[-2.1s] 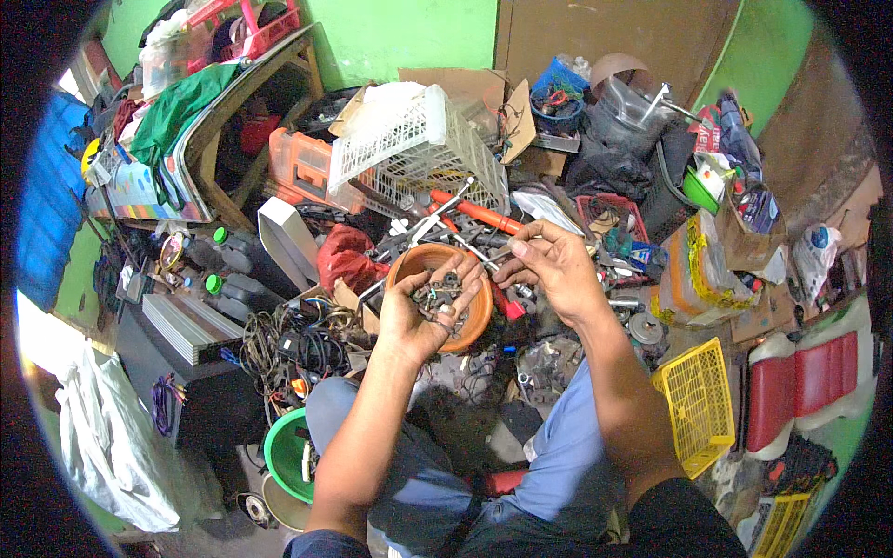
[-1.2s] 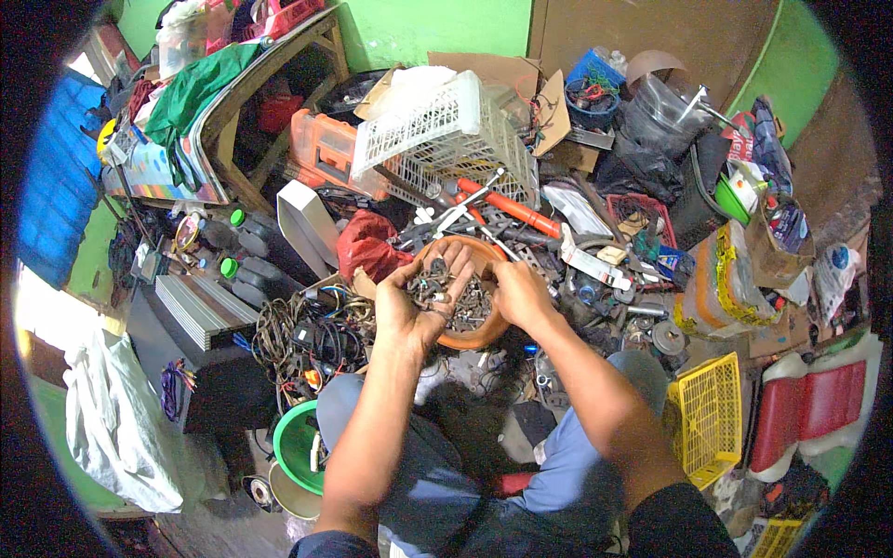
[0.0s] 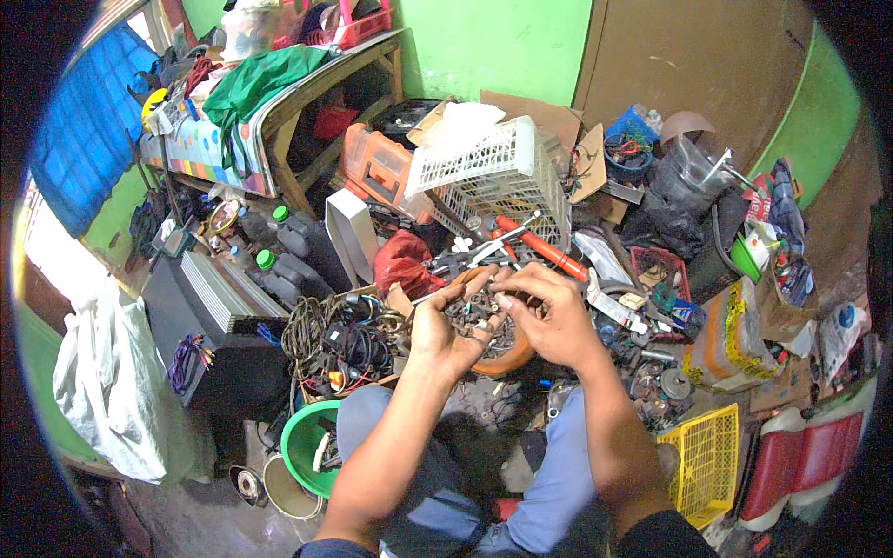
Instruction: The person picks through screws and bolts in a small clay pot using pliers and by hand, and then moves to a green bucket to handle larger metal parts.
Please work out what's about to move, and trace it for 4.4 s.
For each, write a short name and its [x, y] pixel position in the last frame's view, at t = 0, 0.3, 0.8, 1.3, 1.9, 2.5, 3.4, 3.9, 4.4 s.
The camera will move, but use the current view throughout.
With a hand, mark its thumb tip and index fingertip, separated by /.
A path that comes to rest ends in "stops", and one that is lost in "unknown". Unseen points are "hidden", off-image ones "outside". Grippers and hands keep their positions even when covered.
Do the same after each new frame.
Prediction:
left hand: [457, 285]/[487, 265] [473, 285]/[506, 262] [471, 288]/[500, 268] [464, 289]/[490, 270] [460, 284]/[488, 264] [454, 277]/[484, 256] [451, 274]/[493, 258] [461, 276]/[496, 264] [471, 283]/[502, 270]
right hand: [508, 300]/[501, 285] [512, 314]/[508, 299] [509, 303]/[509, 291] [509, 290]/[512, 273] [510, 296]/[510, 277] [531, 257]/[534, 249] [505, 315]/[498, 300] [485, 328]/[483, 312] [485, 324]/[489, 305]

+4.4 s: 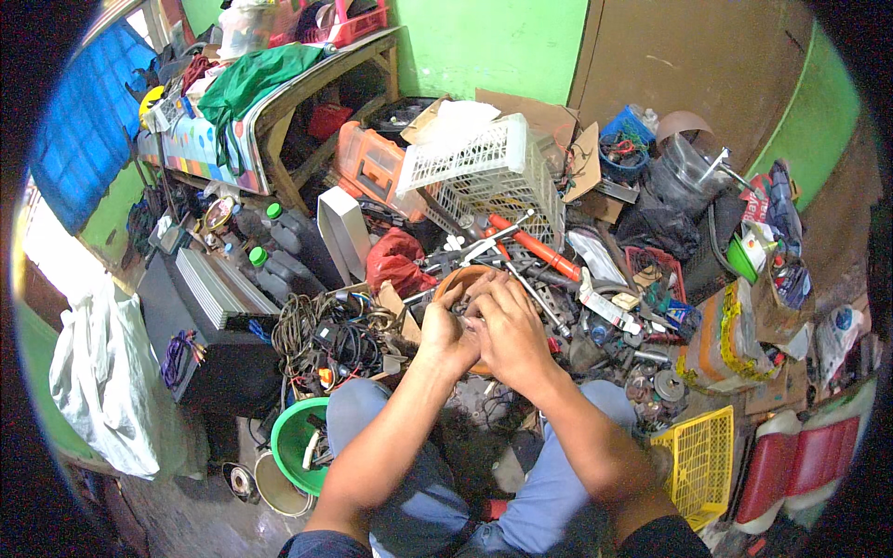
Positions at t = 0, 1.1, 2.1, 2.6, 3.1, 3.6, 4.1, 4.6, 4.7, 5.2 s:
right hand: [472, 323]/[476, 304] [519, 271]/[511, 262] [556, 246]/[541, 276] [529, 265]/[528, 261] [508, 285]/[506, 272] [493, 312]/[483, 298] [506, 288]/[506, 275] [516, 277]/[521, 261] [515, 274]/[518, 264] [537, 258]/[522, 255]

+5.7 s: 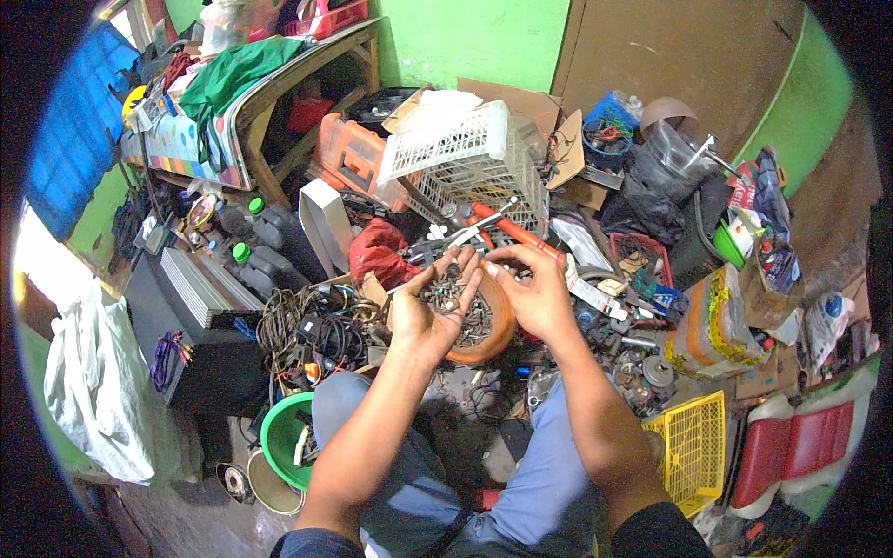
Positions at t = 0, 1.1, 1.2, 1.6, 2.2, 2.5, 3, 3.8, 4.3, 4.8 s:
right hand: [489, 271]/[488, 259] [516, 251]/[500, 249] [520, 248]/[500, 248] [505, 261]/[504, 258] [502, 270]/[503, 259] [483, 292]/[478, 278] [471, 308]/[470, 293] [471, 306]/[475, 292] [494, 271]/[493, 264] [500, 273]/[509, 256]

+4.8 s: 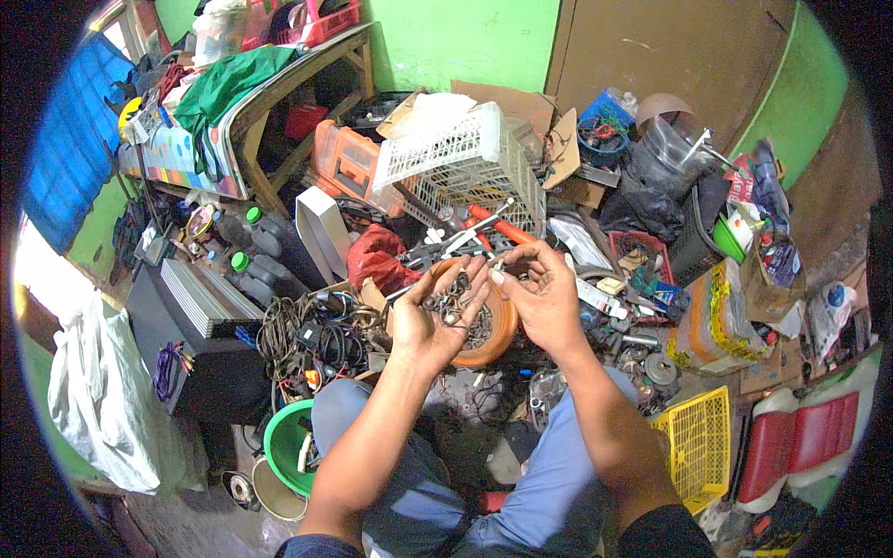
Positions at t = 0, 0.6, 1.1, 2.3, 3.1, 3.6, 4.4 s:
handful of screws, nuts and bolts: [446, 303] [425, 316] [435, 317] [441, 312] [436, 313] [445, 314] [448, 321]
left hand: [428, 271]/[465, 258] [427, 293]/[442, 271] [433, 280]/[453, 277] [428, 281]/[463, 275] [433, 279]/[451, 268] [419, 276]/[452, 274] [436, 285]/[458, 278]
right hand: [497, 276]/[505, 259] [500, 260]/[502, 255] [494, 253]/[496, 247] [491, 270]/[486, 274] [496, 274]/[498, 267] [476, 304]/[467, 285] [473, 312]/[469, 295]

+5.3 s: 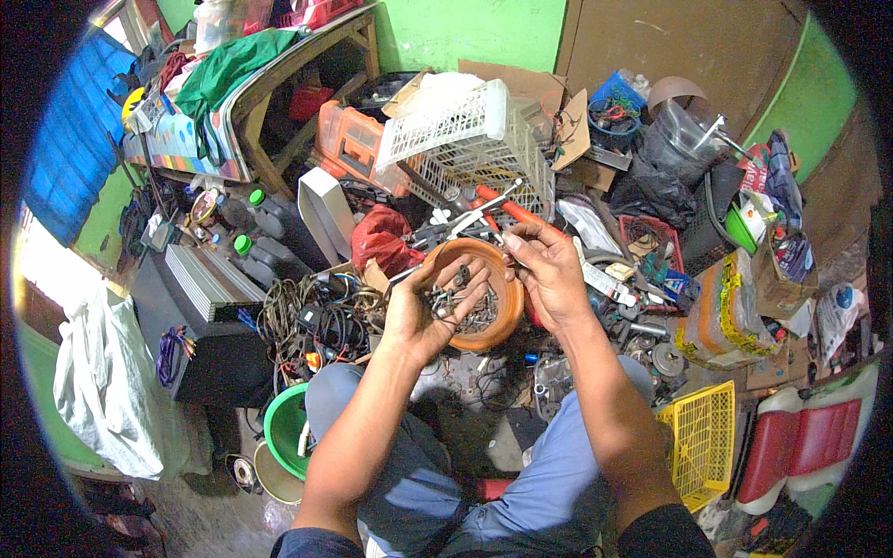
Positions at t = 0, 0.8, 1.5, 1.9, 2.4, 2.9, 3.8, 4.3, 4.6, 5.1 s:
left hand: [432, 261]/[467, 256] [450, 274]/[463, 257] [450, 275]/[461, 259] [445, 272]/[462, 261] [445, 273]/[464, 263] [438, 266]/[460, 258] [446, 274]/[454, 250] stops
right hand: [509, 241]/[504, 232] [508, 246]/[514, 234] [483, 278]/[475, 260] [478, 293]/[465, 276] [474, 284]/[478, 273] [496, 253]/[501, 240] [483, 268]/[476, 253] [475, 286]/[471, 272] [472, 278]/[473, 265] [475, 273]/[474, 265]

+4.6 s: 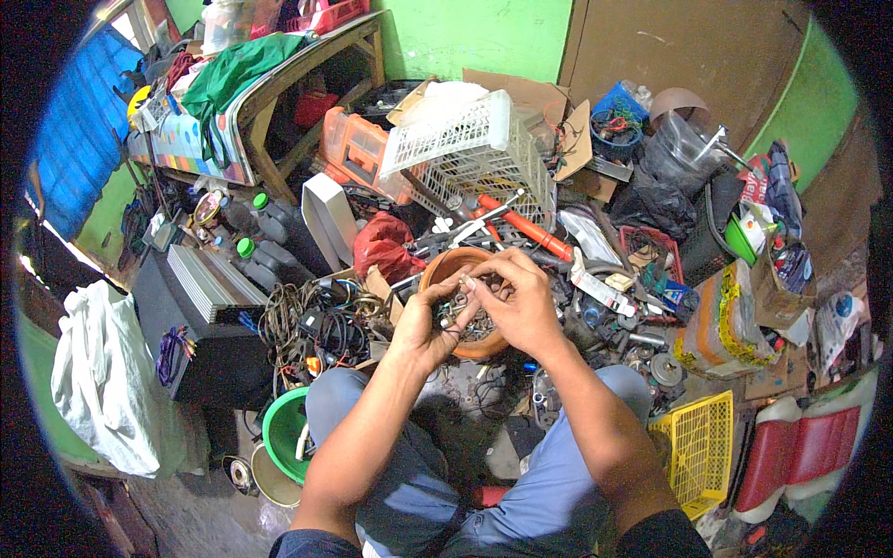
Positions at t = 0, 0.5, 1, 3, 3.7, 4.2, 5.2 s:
handful of screws, nuts and bolts: [448, 312] [450, 314] [451, 313] [454, 316] [453, 315] [451, 309] [436, 295]
left hand: [450, 283]/[463, 269] [449, 284]/[462, 274] [451, 284]/[462, 276] [430, 266]/[461, 260] [436, 270]/[467, 267] [435, 267]/[468, 264] [411, 258]/[451, 252]
right hand: [474, 286]/[475, 273] [477, 282]/[476, 274] [473, 283]/[476, 275] [468, 309]/[459, 293] [469, 305]/[466, 292] [494, 261]/[487, 249] [526, 242]/[516, 231]

